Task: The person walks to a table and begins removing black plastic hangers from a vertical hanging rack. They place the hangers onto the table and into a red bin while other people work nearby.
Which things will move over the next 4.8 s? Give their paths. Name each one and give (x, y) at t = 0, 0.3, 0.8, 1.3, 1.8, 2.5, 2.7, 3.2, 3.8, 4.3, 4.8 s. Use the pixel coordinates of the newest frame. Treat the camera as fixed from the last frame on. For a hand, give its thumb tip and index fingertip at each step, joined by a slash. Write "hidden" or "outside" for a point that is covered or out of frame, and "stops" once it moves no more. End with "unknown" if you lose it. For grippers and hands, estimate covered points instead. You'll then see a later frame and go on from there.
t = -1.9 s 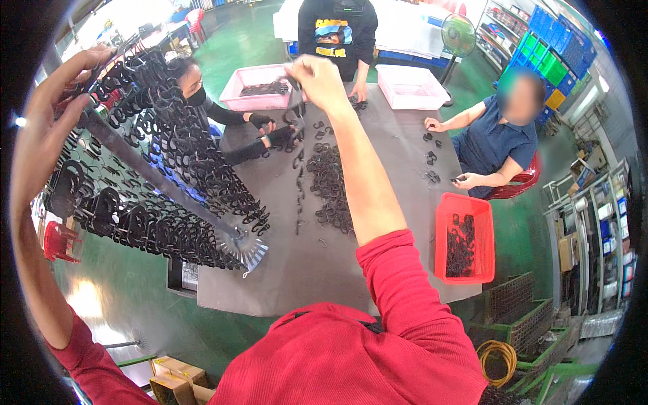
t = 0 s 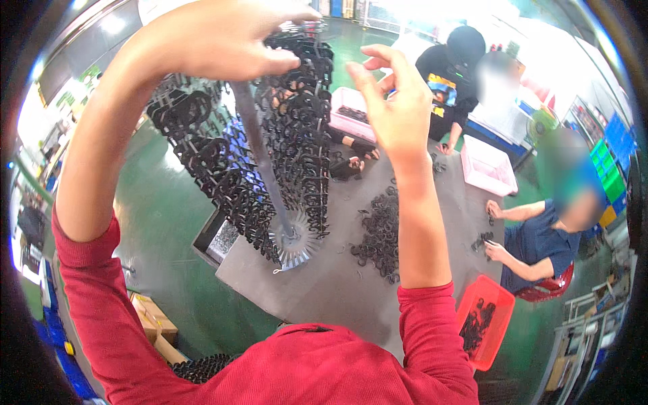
string of black plastic hangers: (320, 142) (324, 163) (357, 152) (398, 195) hidden hidden hidden hidden hidden hidden hidden
string of black plastic hangers: hidden hidden hidden hidden (323, 166) (349, 156) (395, 167) hidden hidden hidden hidden
string of black plastic hangers: hidden hidden hidden hidden hidden hidden hidden (314, 147) (381, 155) hidden hidden
left hand: (281, 52)/(317, 15) (276, 34)/(309, 15) (247, 23)/(291, 6) (237, 48)/(290, 11) (250, 33)/(290, 12) (271, 34)/(309, 15) (268, 43)/(302, 20) (290, 46)/(305, 36) (273, 38)/(302, 21) (304, 47)/(298, 21) (341, 58)/(342, 50)
right hand: (352, 75)/(370, 59) (314, 62)/(320, 65) (341, 61)/(332, 67) (397, 129)/(408, 125) (294, 62)/(314, 54) (368, 71)/(363, 67) (415, 97)/(412, 102) (320, 58)/(335, 44) (416, 81)/(408, 81) (341, 60)/(354, 51) (343, 42)/(346, 48)

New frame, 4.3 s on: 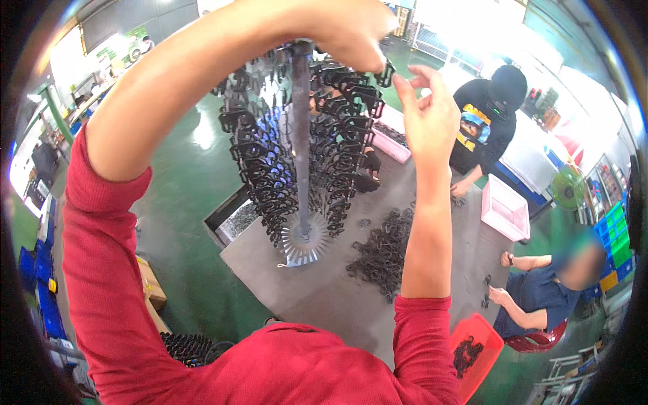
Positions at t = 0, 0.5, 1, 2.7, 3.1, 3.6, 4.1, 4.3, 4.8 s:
string of black plastic hangers: (356, 152) (348, 154) (377, 175) hidden hidden hidden hidden hidden hidden
string of black plastic hangers: hidden hidden hidden hidden (350, 147) (410, 178) hidden hidden hidden
string of black plastic hangers: hidden hidden hidden hidden hidden hidden (352, 149) (351, 146) (432, 201)
left hand: (376, 60)/(372, 36) (405, 78)/(406, 71) (369, 52)/(371, 47) (357, 62)/(365, 32) (350, 41)/(372, 33) (331, 40)/(360, 28) (335, 49)/(353, 39) (337, 47)/(357, 40) (334, 44)/(365, 31)
right hand: (400, 79)/(412, 73) (403, 63)/(403, 69) (441, 88)/(432, 93) (449, 159)/(456, 155) (367, 58)/(382, 57) (463, 103)/(456, 103) (375, 67)/(392, 63) (371, 57)/(375, 59) (467, 138)/(473, 142)

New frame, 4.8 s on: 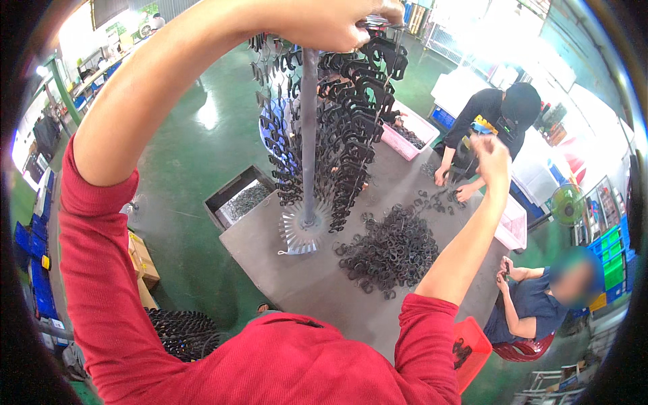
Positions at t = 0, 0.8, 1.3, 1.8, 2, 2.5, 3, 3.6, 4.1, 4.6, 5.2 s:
string of black plastic hangers: hidden (375, 140) (440, 186) hidden hidden hidden hidden hidden hidden hidden hidden
string of black plastic hangers: hidden hidden hidden (375, 136) (377, 137) (436, 193) hidden hidden hidden hidden hidden
string of black plastic hangers: hidden hidden hidden hidden hidden hidden hidden (438, 117) (397, 141) (448, 187) hidden
left hand: (364, 33)/(393, 24) (370, 43)/(387, 38) (372, 37)/(401, 21) (385, 40)/(391, 36) (370, 38)/(391, 36) (382, 43)/(399, 20) (372, 23)/(385, 22) (473, 0)/outside (382, 16)/(403, 18) (369, 29)/(375, 24) (353, 29)/(368, 30)
right hand: (474, 139)/(479, 143) (408, 54)/(402, 60) (472, 128)/(479, 135) (389, 47)/(405, 46) (408, 48)/(397, 52) (468, 126)/(476, 130) (399, 41)/(402, 44) (506, 107)/(512, 108) (418, 43)/(412, 47) (485, 129)/(494, 137) (397, 42)/(390, 45)

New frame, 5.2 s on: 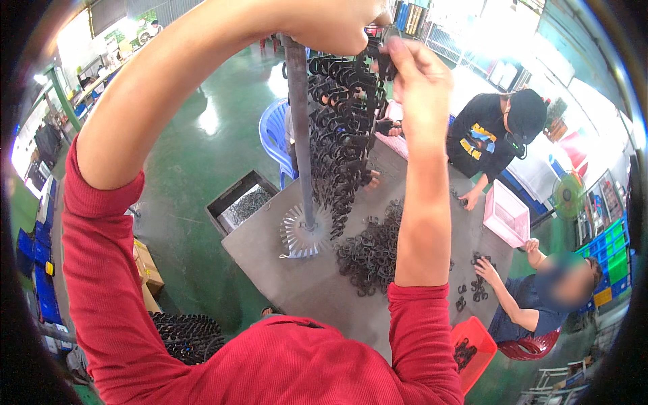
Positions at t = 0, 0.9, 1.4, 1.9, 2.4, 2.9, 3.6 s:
string of black plastic hangers: hidden (358, 148) (443, 172) hidden hidden hidden hidden
string of black plastic hangers: hidden hidden hidden (355, 146) (436, 166) hidden hidden
string of black plastic hangers: hidden hidden hidden hidden (347, 132) (345, 140) (425, 203)
left hand: (346, 33)/(363, 33) (341, 36)/(365, 33) (342, 39)/(374, 21) (341, 37)/(341, 40) (335, 32)/(373, 13) (332, 37)/(331, 36) (370, 51)/(380, 21)
right hand: (394, 45)/(387, 48) (376, 49)/(382, 47) (482, 112)/(484, 119) (368, 49)/(387, 47) (475, 105)/(477, 111) (368, 43)/(385, 41) (482, 109)/(491, 112)

